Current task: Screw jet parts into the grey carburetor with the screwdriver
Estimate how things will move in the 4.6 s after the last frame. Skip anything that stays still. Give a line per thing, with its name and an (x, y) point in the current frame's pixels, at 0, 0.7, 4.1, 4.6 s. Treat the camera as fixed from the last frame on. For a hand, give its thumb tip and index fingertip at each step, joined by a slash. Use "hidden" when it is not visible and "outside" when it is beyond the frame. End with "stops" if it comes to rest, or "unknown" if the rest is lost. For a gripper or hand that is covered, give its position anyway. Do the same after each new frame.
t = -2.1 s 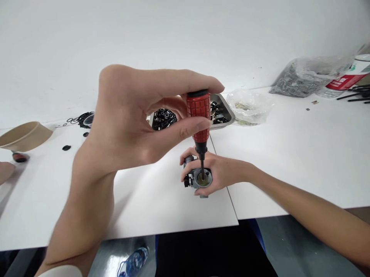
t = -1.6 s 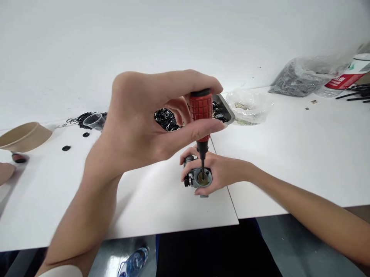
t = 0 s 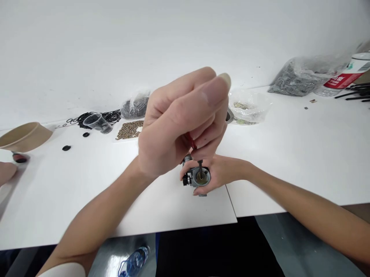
red-handled screwdriver: (194, 145) (201, 136) hidden (192, 170)

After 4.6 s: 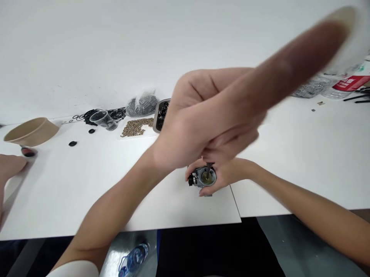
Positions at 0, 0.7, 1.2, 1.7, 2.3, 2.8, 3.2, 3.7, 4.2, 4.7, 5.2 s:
red-handled screwdriver: (210, 165) (205, 137) (208, 149) (205, 151) (201, 141) (197, 146) (206, 146) (205, 146) (208, 148) (209, 154) (208, 153)
right hand: (201, 197)/(187, 180) (201, 198)/(187, 182) (201, 201)/(188, 184) (201, 202)/(188, 183) (201, 200)/(188, 183) (202, 201)/(188, 184) (202, 201)/(187, 183) (202, 202)/(188, 184) (202, 201)/(187, 184) (202, 204)/(188, 187) (202, 205)/(188, 187)

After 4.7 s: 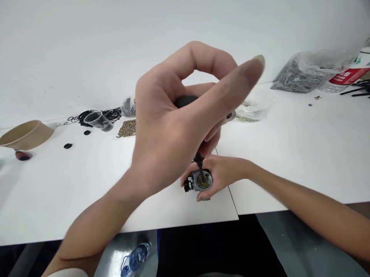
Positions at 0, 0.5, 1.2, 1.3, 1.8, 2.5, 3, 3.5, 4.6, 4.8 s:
red-handled screwdriver: (198, 155) (195, 154) hidden (198, 156) (195, 151) (199, 160) (202, 158) (202, 155) (199, 145) (199, 154)

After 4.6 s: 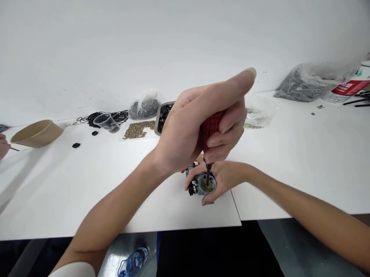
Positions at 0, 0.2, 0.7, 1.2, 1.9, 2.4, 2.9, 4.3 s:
red-handled screwdriver: (209, 148) (209, 156) (155, 134) (152, 142) (157, 150) (157, 151) (158, 149) (199, 146)
grey carburetor: (202, 182) (202, 183) (202, 181) (202, 176) (225, 175) (318, 136) hidden hidden
left hand: (244, 77)/(215, 125) (237, 83)/(206, 127) (136, 97)/(125, 115) (138, 123)/(130, 134) (143, 127)/(137, 137) (143, 124)/(140, 136) (146, 125)/(142, 134) (190, 151)/(193, 146)
right hand: (204, 207)/(187, 190) (203, 207)/(188, 190) (203, 204)/(188, 189) (201, 191)/(188, 178) (235, 163)/(223, 155) (320, 131)/(311, 126) unknown

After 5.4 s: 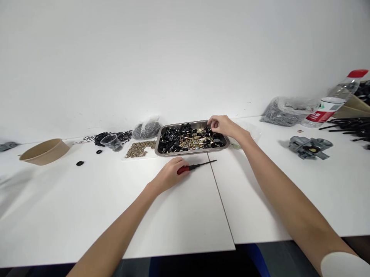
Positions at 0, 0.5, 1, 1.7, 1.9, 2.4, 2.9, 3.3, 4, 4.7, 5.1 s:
thin brass rod: hidden (218, 118) (193, 135) (176, 147) (175, 145) (178, 146) (178, 146) (178, 146) (179, 151) stops
small black plastic part: hidden hidden hidden hidden hidden hidden hidden (200, 137) (186, 149) (183, 151) (180, 149)
left hand: (187, 170)/(189, 168) (188, 170)/(190, 166) (189, 172)/(191, 165) (182, 155)/(179, 153) (176, 150)/(174, 149) (174, 150)/(173, 149) (174, 150)/(173, 149) (174, 150)/(172, 149) (177, 151)/(175, 153) (178, 152)/(174, 151) (176, 152)/(172, 149)
right hand: (214, 129)/(208, 127) (214, 122)/(208, 119) (197, 127)/(191, 126) (178, 142)/(174, 142) (181, 140)/(177, 139) (211, 141)/(204, 137) (210, 143)/(207, 140) (205, 140)/(199, 138) (191, 152)/(185, 150) (187, 154)/(182, 153) (183, 152)/(178, 149)

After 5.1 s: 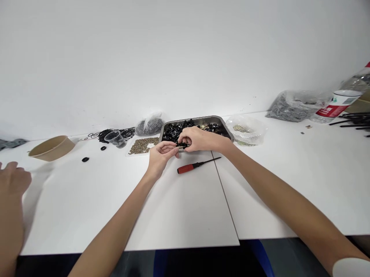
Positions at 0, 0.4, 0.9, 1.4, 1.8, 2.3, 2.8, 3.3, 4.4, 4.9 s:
thin brass rod: (180, 148) (178, 146) (175, 145) (174, 145) (172, 143) (172, 143) (174, 143) (173, 144) (174, 143) hidden
small black plastic part: (183, 145) (182, 142) (178, 142) (177, 144) (175, 143) (175, 143) (175, 142) (174, 143) (176, 141) (177, 139)
left hand: (180, 148)/(176, 146) (178, 147)/(175, 147) (174, 143)/(174, 148) (174, 144)/(172, 144) (172, 144)/(170, 144) (174, 145)/(172, 141) (77, 138)/(81, 135) (96, 156)/(101, 145) (172, 146)/(173, 142) (138, 138)/(137, 134)
right hand: (187, 149)/(181, 146) (185, 144)/(180, 143) (181, 142)/(177, 142) (179, 145)/(174, 144) (179, 143)/(173, 143) (179, 142)/(172, 143) (179, 143)/(173, 143) (178, 144)/(172, 145) (177, 144)/(172, 142) (178, 142)/(177, 140)

